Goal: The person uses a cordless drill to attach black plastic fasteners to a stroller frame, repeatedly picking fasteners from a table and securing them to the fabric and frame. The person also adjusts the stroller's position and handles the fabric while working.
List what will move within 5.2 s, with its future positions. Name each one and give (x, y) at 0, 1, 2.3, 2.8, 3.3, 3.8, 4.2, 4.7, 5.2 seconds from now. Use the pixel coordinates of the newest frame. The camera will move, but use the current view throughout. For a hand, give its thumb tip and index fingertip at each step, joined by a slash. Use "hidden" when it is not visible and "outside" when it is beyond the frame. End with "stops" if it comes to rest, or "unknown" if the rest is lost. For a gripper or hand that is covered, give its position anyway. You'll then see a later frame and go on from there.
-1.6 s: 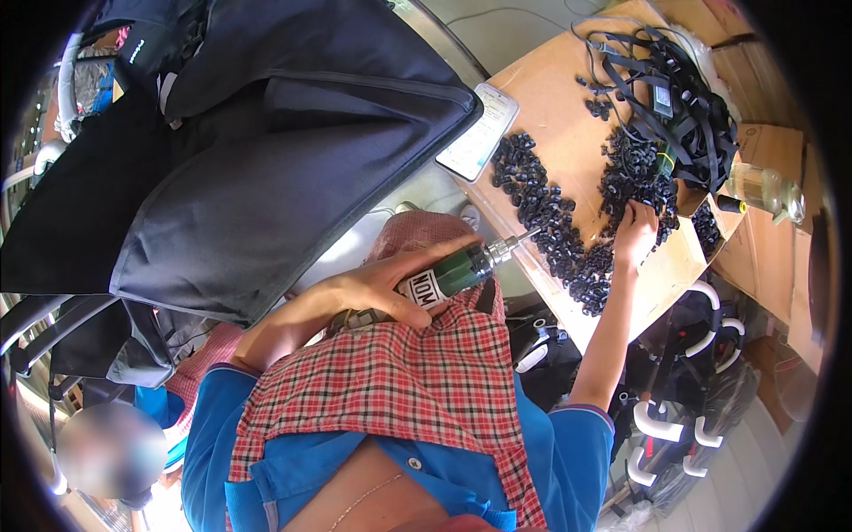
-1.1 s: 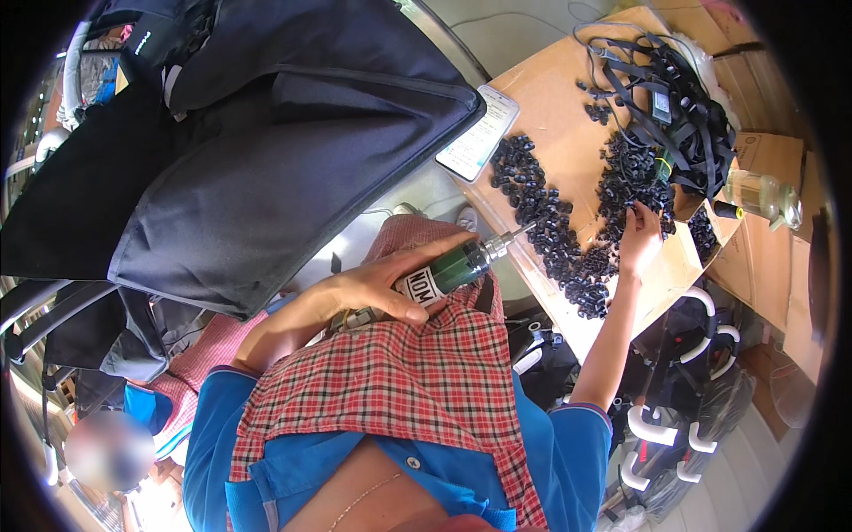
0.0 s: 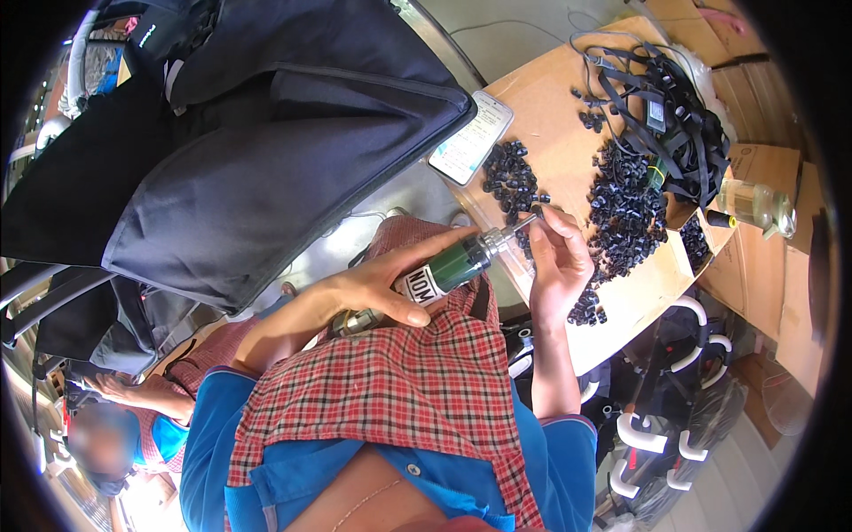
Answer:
green cordless drill: (447, 269) (445, 291) (203, 379) (153, 352) (148, 351) (112, 328) (80, 283) (73, 260) (70, 263)
black stroller with white handles: (253, 133) (253, 133) (253, 133) (253, 133) (253, 133) (95, 138) (81, 135) (57, 169) (41, 207)
small black plastic fastener: (538, 211) (555, 228) (115, 309) (103, 307) (115, 314) (47, 257) (21, 241) (15, 217) hidden
left hand: (432, 326)/(472, 234) (410, 357)/(474, 242) (209, 441)/(175, 320) (163, 400)/(135, 315) (157, 389)/(130, 307) (136, 387)/(96, 267) (93, 332)/(67, 228) (82, 307)/(62, 207) (74, 310)/(61, 209)
right hand: (532, 230)/(542, 211) (512, 162)/(492, 131) (520, 151)/(499, 126) (505, 167)/(494, 152) outside unknown

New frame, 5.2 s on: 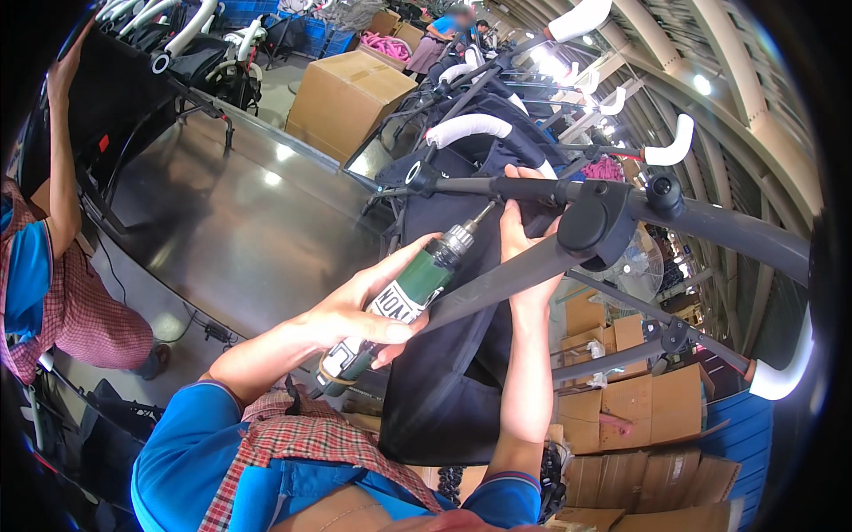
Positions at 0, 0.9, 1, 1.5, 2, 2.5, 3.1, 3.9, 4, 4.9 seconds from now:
green cordless drill: (413, 286) (393, 288) (333, 312) (261, 421) (246, 366) (288, 356) (310, 347) (402, 464) (413, 473) (427, 484)
black stroller with white handles: (482, 253) (497, 281) (470, 281) (413, 276) (278, 177) (342, 322) stops
black stroller with white handles: hidden hidden hidden (546, 191) (546, 191) (476, 141) (500, 225) (461, 321) stops
left hand: (410, 338)/(437, 241) (380, 320)/(414, 246) (326, 327)/(350, 271) (276, 393)/(277, 374) (268, 369)/(270, 351) (297, 370)/(289, 346) (314, 360)/(312, 342) (408, 478)/(402, 456) (418, 488)/(411, 468) (427, 504)/(433, 475)
right hand: (513, 199)/(525, 178) (533, 244)/(550, 215) (636, 323)/(643, 309) (453, 310)/(438, 303) (284, 250)/(297, 228) (429, 186)/(444, 189) (404, 291)/(415, 296) (457, 517)/(461, 516) (460, 514)/(463, 512) (451, 491)/(452, 487)

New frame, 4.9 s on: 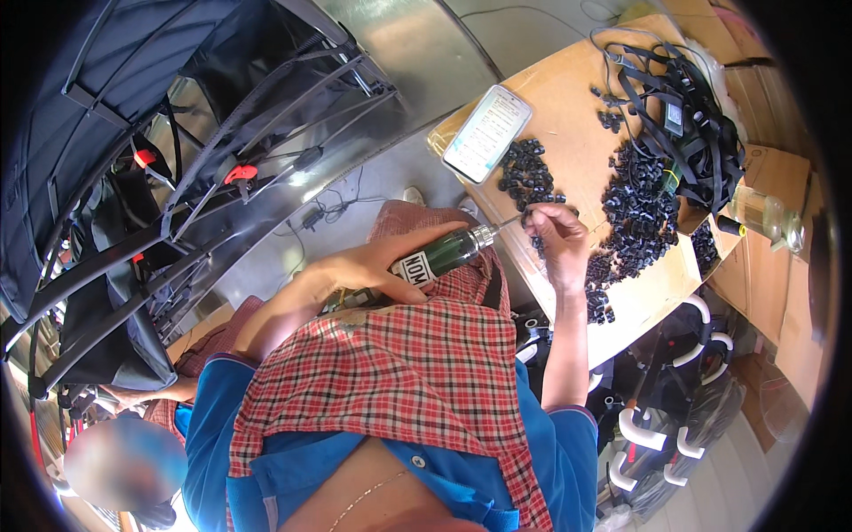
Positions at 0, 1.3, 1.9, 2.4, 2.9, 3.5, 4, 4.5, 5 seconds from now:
green cordless drill: (431, 261) hidden (434, 256) (439, 265) (442, 276) (390, 262) (279, 251) (265, 244) (269, 217)
small black plastic fastener: hidden hidden (538, 189) (527, 188) (525, 203) (451, 163) (317, 152) (316, 165) (319, 121)
right hand: (534, 217)/(533, 208) (638, 219)/(643, 215) (545, 199)/(547, 178) (528, 200)/(528, 179) (532, 214)/(530, 194) (495, 176)/(483, 157) (529, 144)/(523, 124) (515, 159)/(500, 146) (531, 141)/(517, 127)

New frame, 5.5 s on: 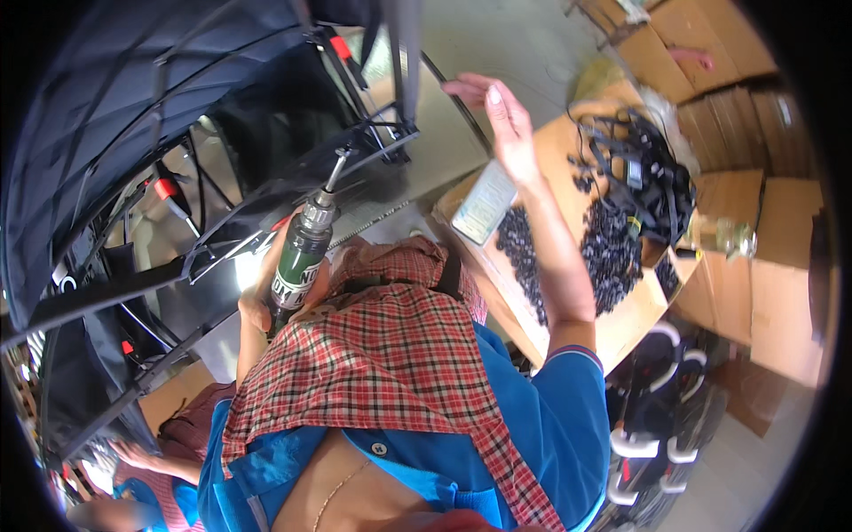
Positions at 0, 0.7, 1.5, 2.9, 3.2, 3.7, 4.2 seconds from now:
green cordless drill: (301, 261) (246, 285) (189, 333) (185, 236) (186, 229) stops
black stroller with white handles: (226, 106) (195, 90) (224, 57) (229, 58) (230, 55) (234, 54) (219, 59)
small black plastic fastener: (343, 152) (241, 169) (167, 250) (138, 176) hidden hidden hidden
left hand: (259, 333)/(321, 212) (240, 349)/(253, 222) (182, 382)/(198, 276) (204, 243)/(175, 216) (205, 233)/(179, 212) (203, 227)/(177, 209) (203, 222)/(171, 203)
right hand: (489, 94)/(462, 82) (326, 55)/(298, 58) (162, 166)/(169, 141) (185, 145)/(183, 138) (185, 137)/(187, 132) (187, 135)/(194, 132) (173, 145)/(182, 146)

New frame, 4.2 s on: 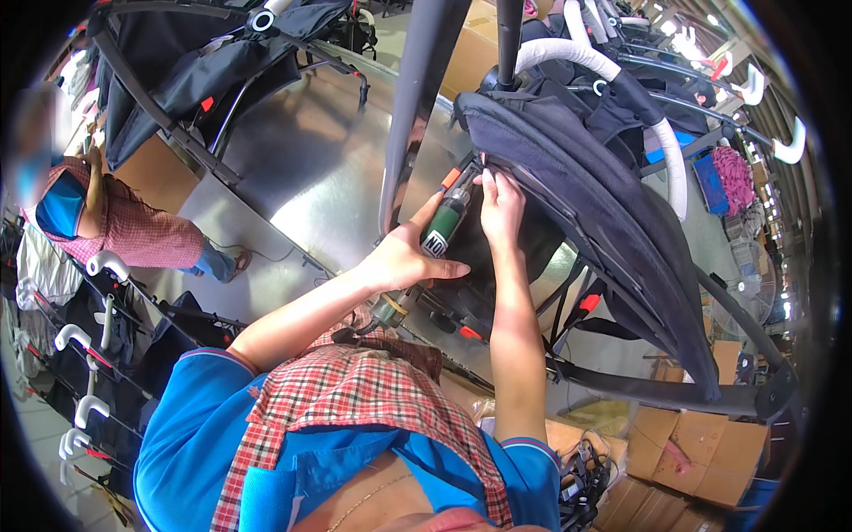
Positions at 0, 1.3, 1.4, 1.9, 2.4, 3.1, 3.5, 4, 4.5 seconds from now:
green cordless drill: (438, 231) (443, 231) (442, 231) (444, 231) (443, 230) (445, 229) (445, 227) (435, 240) (440, 394)
black stroller with white handles: (570, 202) (574, 198) (573, 199) (574, 199) (571, 200) (576, 201) (576, 200) (573, 205) (537, 237)
left hand: (465, 273)/(445, 198) (466, 275)/(440, 201) (466, 276)/(440, 202) (465, 274)/(444, 196) (466, 274)/(441, 199) (463, 270)/(445, 196) (450, 262)/(446, 197) (442, 274)/(454, 212) (444, 400)/(454, 391)
right hand: (488, 172)/(482, 176) (487, 173)/(490, 167) (488, 172)/(490, 168) (485, 174)/(490, 168) (487, 174)/(490, 166) (486, 173)/(490, 170) (489, 173)/(492, 168) (503, 197)/(507, 190) (502, 469)/(508, 468)

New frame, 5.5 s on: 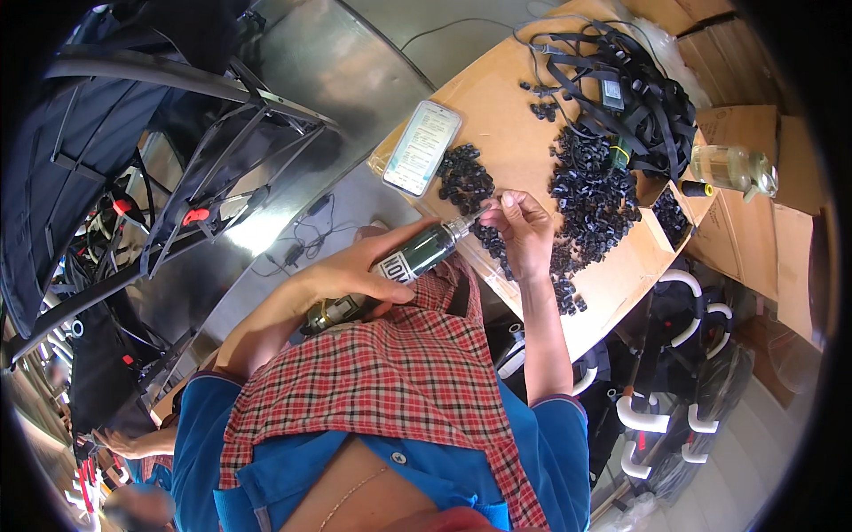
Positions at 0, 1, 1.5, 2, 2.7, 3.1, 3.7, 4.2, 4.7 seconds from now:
green cordless drill: (413, 258) (403, 256) (397, 264) (372, 262) (295, 254) (264, 265) (197, 286) (193, 290) (198, 281)
black stroller with white handles: (140, 133) (140, 133) (140, 133) (140, 133) (140, 133) (140, 133) (140, 133) (147, 109) (149, 108)
small black plastic fastener: hidden hidden (533, 192) (468, 192) (347, 159) (300, 168) (191, 189) (166, 201) (171, 183)
left hand: (414, 297)/(432, 224) (404, 303)/(424, 220) (396, 307)/(419, 228) (369, 309)/(399, 227) (275, 295)/(323, 210) (244, 305)/(288, 215) (188, 328)/(207, 229) (194, 334)/(192, 242) (195, 320)/(200, 231)
right hand: (508, 197)/(496, 195) (555, 201)/(559, 198) (530, 199)/(534, 187) (468, 204)/(473, 184) (443, 188)/(432, 174) (458, 152)/(449, 135) (282, 68)/(284, 66) (200, 47)/(202, 29) (197, 57)/(196, 51)

